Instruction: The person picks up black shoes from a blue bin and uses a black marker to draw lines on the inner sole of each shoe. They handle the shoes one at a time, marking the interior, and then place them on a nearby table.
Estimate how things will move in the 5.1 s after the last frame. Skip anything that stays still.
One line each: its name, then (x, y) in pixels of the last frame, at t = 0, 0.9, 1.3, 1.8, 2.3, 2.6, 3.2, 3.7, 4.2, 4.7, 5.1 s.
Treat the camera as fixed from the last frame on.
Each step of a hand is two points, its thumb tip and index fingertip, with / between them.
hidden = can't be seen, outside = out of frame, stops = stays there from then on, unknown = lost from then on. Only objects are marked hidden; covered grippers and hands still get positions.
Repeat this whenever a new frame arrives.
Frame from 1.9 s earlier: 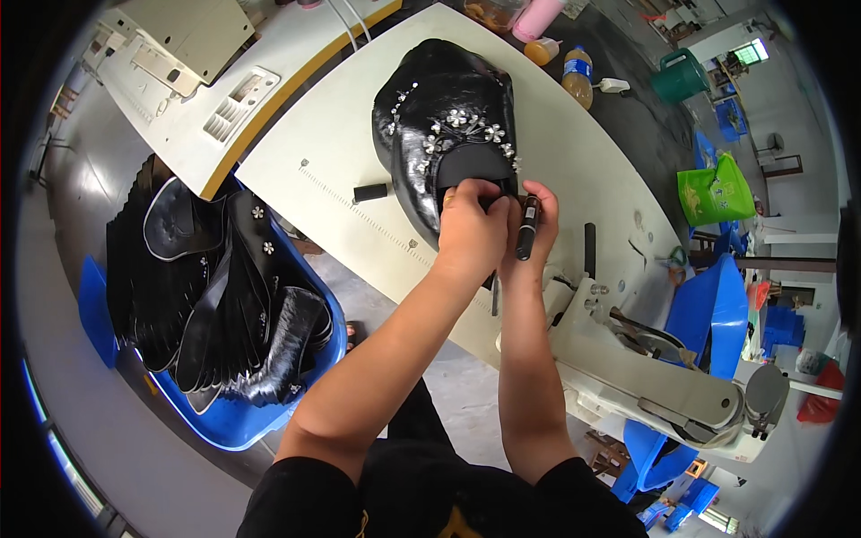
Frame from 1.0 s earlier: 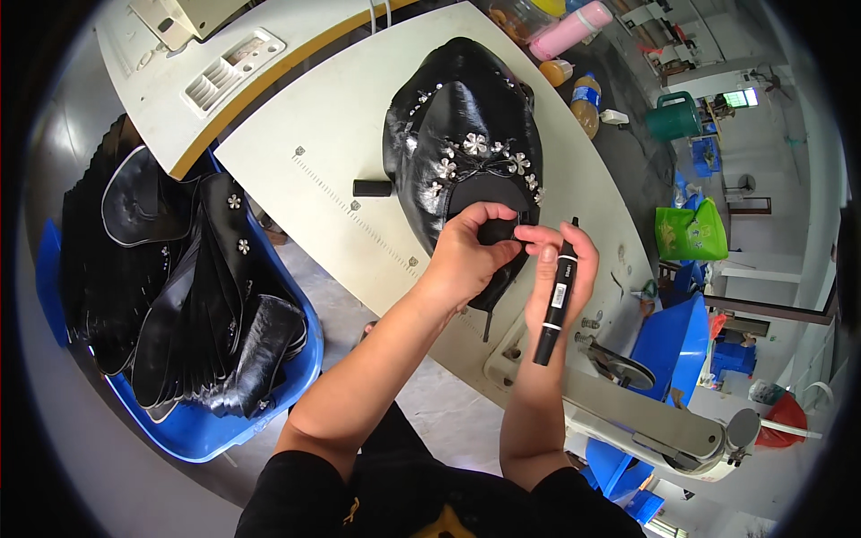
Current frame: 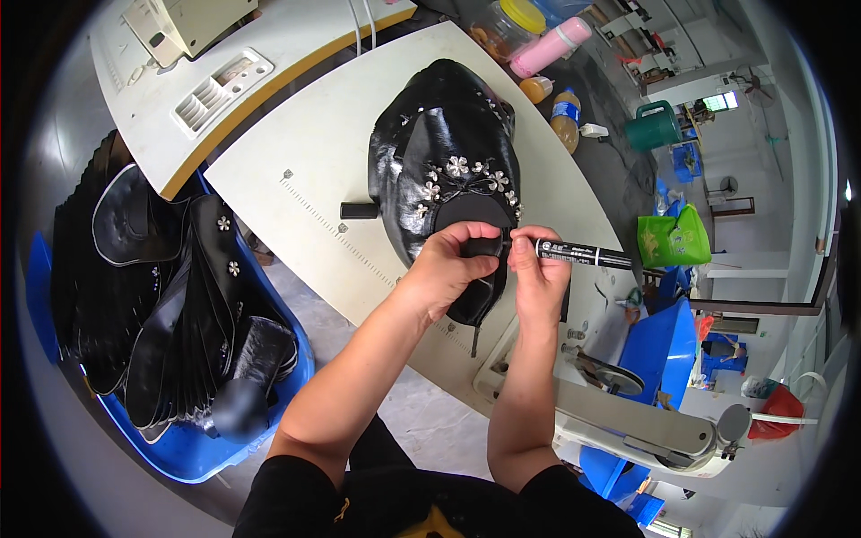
black marker: (576, 253) (571, 245) (556, 291) (499, 290) (503, 289) stops
black marker cap: (359, 211) (359, 211) (359, 211) (359, 211) (359, 211) (359, 211) (359, 211) (359, 211) (249, 130) (206, 115) (213, 108)
stack of black shoe uppers: (445, 172) (443, 172) (449, 174) (448, 179) (444, 178) (447, 180) (432, 171) (469, 236) (69, 374) (63, 420) (77, 331)
left hand: (495, 264)/(496, 234) (497, 259)/(496, 231) (492, 265)/(484, 234) (460, 290)/(438, 262) (492, 297)/(467, 227) (507, 298)/(478, 231) (475, 236)/(466, 217) (504, 255)/(488, 218) unknown
right hand: (515, 238)/(516, 234) (510, 239)/(508, 239) (531, 254)/(542, 247) (509, 263)/(530, 244) (521, 245)/(486, 242) (529, 248)/(497, 239) (491, 136)/(469, 135) (519, 160)/(509, 142) (200, 142)/(210, 121) (192, 129)/(200, 95) (331, 343)/(371, 318)

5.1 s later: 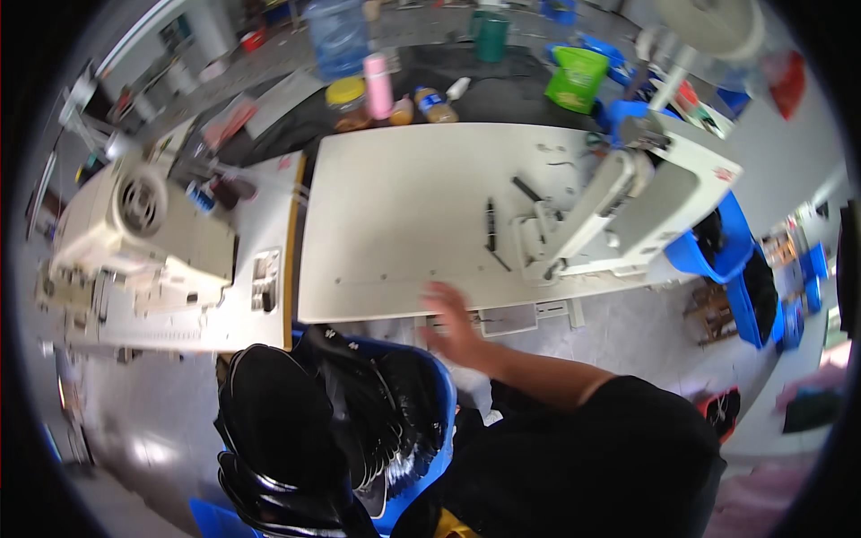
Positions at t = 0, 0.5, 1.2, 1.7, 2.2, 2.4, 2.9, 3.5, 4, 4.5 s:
stack of black shoe uppers: (282, 437) (447, 344) (686, 274) (677, 248) (626, 235) (585, 244) (556, 240) stops
stack of black shoe uppers: (361, 403) (361, 403) (361, 403) (361, 403) (361, 403) (361, 403) (361, 403) (354, 404) (313, 444) (370, 423)
left hand: (256, 505)/(230, 471) (443, 497)/(402, 413) (679, 337)/(628, 330) (698, 266)/(661, 243) (543, 190)/(557, 174) (519, 218)/(535, 207) (443, 312)/(428, 301) (369, 382)/(366, 374) (296, 473)/(325, 415) (383, 457)/(403, 419)
right hand: (422, 327)/(424, 295) (576, 244)/(595, 208) (679, 256)/(670, 196) (649, 202)/(621, 195) (645, 219)/(629, 193) (604, 229)/(609, 209) (611, 265)/(604, 262) (350, 345)/(356, 325) (375, 447)/(323, 435) (430, 401)/(407, 387)

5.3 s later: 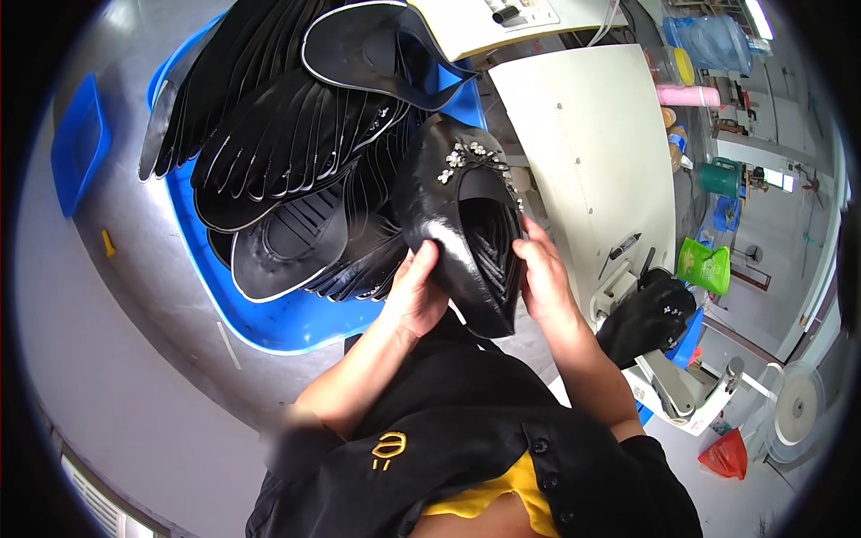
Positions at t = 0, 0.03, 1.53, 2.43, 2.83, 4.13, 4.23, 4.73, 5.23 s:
black marker: (624, 246) (624, 246) (646, 236) (558, 254) (557, 249) (560, 273) stops
stack of black shoe uppers: (461, 222) (464, 221) (442, 246) (444, 252) (443, 248) (440, 247) stops
left hand: (423, 245)/(453, 230) (426, 244)/(453, 227) (423, 294)/(415, 266) (430, 290)/(435, 265) stops
right hand: (521, 238)/(512, 211) (524, 235)/(513, 210) (628, 220)/(634, 215) (516, 263)/(513, 247) (516, 261)/(512, 246) (525, 271)/(513, 265) stops

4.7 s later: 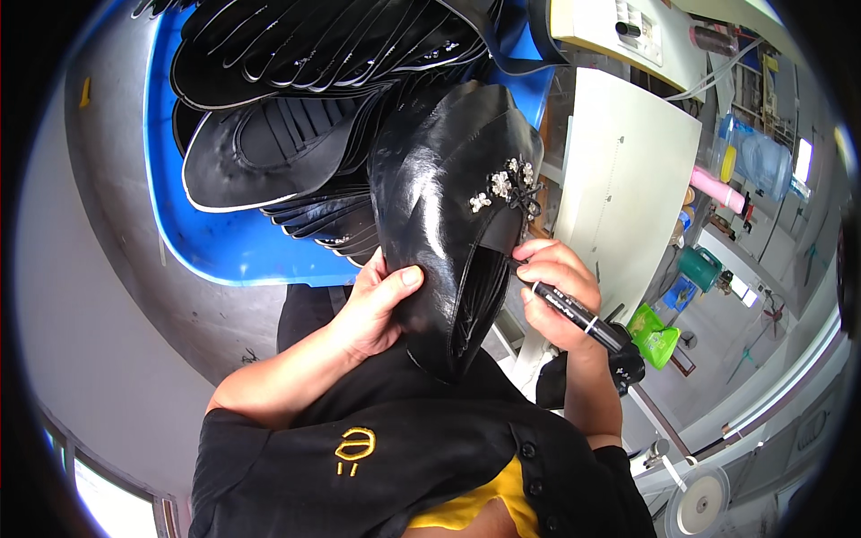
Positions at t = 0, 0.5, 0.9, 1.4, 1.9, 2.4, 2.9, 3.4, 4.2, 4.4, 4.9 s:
black marker: (570, 309) (571, 313) (569, 320) (565, 313) (563, 315) (568, 317) (579, 283) (572, 280) (572, 279) (572, 283) (576, 277)
left hand: (418, 271)/(429, 241) (417, 273)/(427, 243) (413, 270)/(425, 241) (409, 272)/(425, 239) (399, 272)/(420, 242) (400, 273)/(422, 242) (403, 273)/(419, 242) (407, 272)/(423, 242) (400, 269)/(424, 242) (401, 269)/(420, 241) (383, 265)/(418, 245)
right hand: (529, 290)/(526, 274) (527, 294)/(526, 278) (526, 298)/(522, 288) (522, 291)/(520, 283) (519, 289)/(520, 280) (519, 298)/(519, 287) (532, 282)/(539, 260) (527, 276)/(533, 258) (529, 274)/(533, 256) (527, 283)/(529, 262) (546, 282)/(538, 257)

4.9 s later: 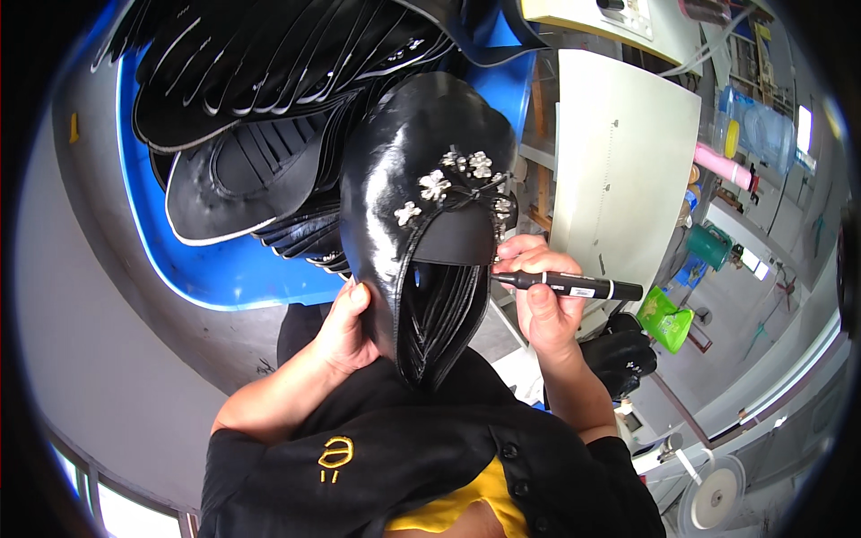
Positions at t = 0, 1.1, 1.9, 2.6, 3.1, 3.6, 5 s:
black marker: (569, 284) (556, 364) (545, 329) (590, 283) (542, 268) (555, 289) (533, 256)
stack of black shoe uppers: (428, 226) (434, 221) (454, 169) (432, 221) (439, 224) (449, 230) (438, 219)
black shoe upper with flowers: hidden hidden (575, 260) (648, 260) (648, 218) stops
left hand: (364, 286)/(404, 258) (362, 276)/(415, 256) (478, 247)/(497, 224) (347, 240)/(400, 239) (351, 238)/(433, 223) (347, 248)/(437, 234) (437, 227)/(459, 229)
right hand: (537, 292)/(527, 264) (500, 389)/(538, 302) (522, 306)/(567, 293) (584, 256)/(613, 250) (514, 246)/(518, 223) (510, 266)/(530, 247) (496, 246)/(514, 212)

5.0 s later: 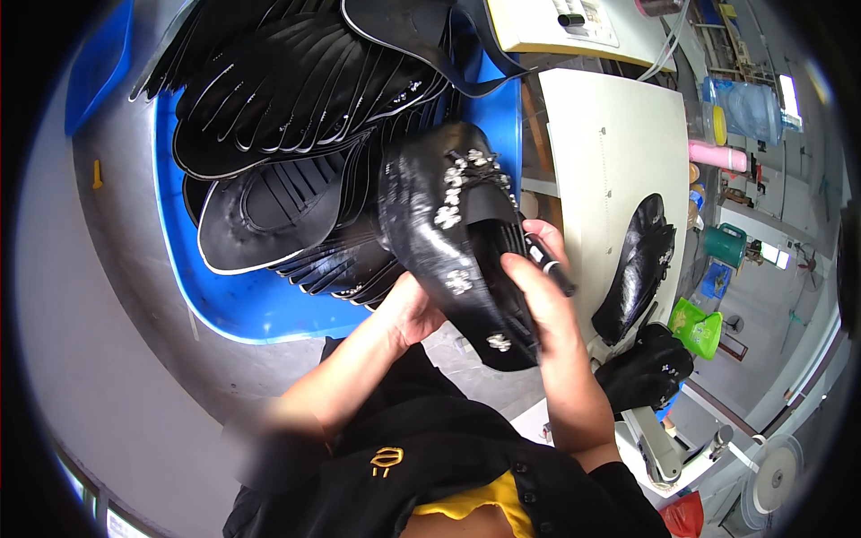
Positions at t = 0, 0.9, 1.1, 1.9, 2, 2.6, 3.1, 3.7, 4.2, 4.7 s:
black marker: (548, 264) (518, 276) (534, 269) (541, 270) (540, 270) (656, 366) (662, 306) (583, 282) (570, 233) (563, 239)
stack of black shoe uppers: (455, 242) (442, 243) (445, 249) (445, 244) (442, 242) (419, 214) (420, 215) (432, 234) (445, 235) (437, 231)
black shoe upper with side flowers: hidden hidden hidden hidden hidden (673, 303) (643, 266) stops
left hand: (455, 251)/(476, 252) (467, 243)/(491, 226) (480, 247)/(484, 224) (482, 252)/(502, 231) (470, 245)/(490, 227) (436, 233)/(453, 208) (440, 237)/(457, 210) (468, 259)/(474, 250) (484, 263)/(486, 223) (480, 257)/(487, 228)
right hand: (511, 258)/(524, 226) (478, 274)/(510, 227) (491, 259)/(514, 227) (503, 275)/(520, 226) (502, 271)/(521, 225) (659, 346)/(687, 340) (659, 294)/(674, 296) (549, 276)/(553, 259) (532, 234)/(537, 220) (520, 242)/(527, 227)

